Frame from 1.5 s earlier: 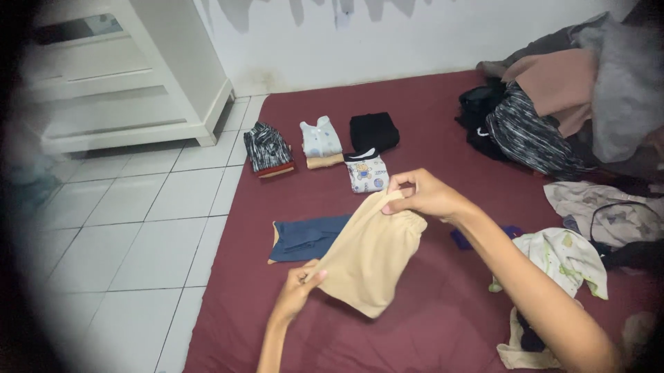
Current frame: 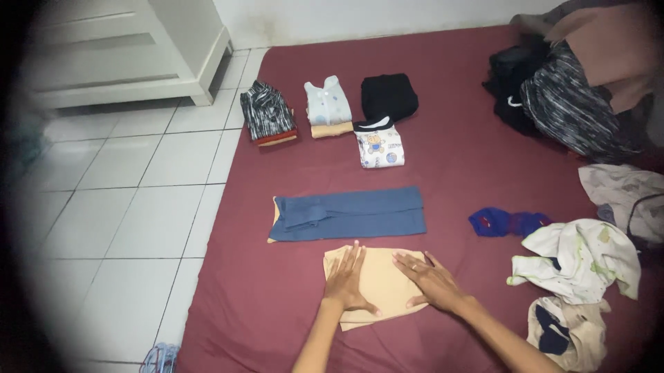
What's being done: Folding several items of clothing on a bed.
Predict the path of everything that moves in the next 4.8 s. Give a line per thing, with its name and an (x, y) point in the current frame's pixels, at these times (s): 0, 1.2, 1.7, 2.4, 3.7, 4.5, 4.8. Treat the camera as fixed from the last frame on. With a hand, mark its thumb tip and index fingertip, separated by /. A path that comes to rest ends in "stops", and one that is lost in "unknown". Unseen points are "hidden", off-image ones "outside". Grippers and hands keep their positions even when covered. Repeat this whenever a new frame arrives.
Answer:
beige shorts: (378, 284) (373, 282) (375, 283) (378, 283) (383, 295) (367, 215) (363, 214)
left hand: (376, 318)/(361, 247) (337, 296)/(331, 302) (346, 309)/(349, 298) (344, 270)/(351, 260) (350, 299)/(333, 272) (330, 211)/(324, 205) (317, 216)/(287, 237)
right hand: (409, 310)/(393, 258) (393, 288)/(387, 265) (395, 294)/(387, 264) (401, 268)/(395, 256) (420, 283)/(416, 258) (395, 203)/(403, 194) (388, 204)/(383, 182)

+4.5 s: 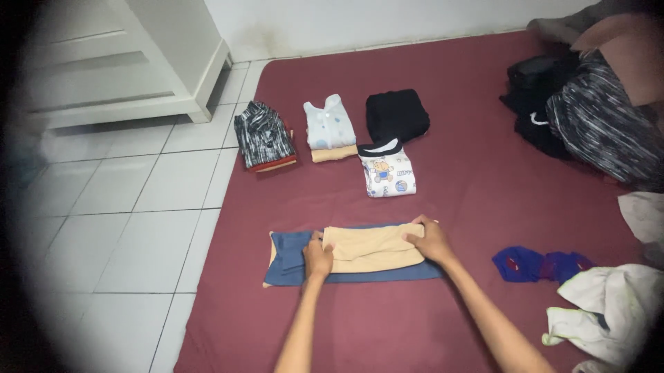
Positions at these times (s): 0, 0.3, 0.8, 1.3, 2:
blue shirt with tan collar: (353, 259) (353, 259) (352, 247) (392, 240) (397, 245)
left hand: (332, 243)/(324, 236) (317, 253)/(283, 278) (314, 238)/(304, 243) (398, 252)/(403, 242) (396, 251)/(379, 219)
right hand: (404, 235)/(414, 224) (397, 240)/(391, 215) (352, 244)/(347, 229) (439, 230)/(409, 227) (399, 242)/(406, 220)

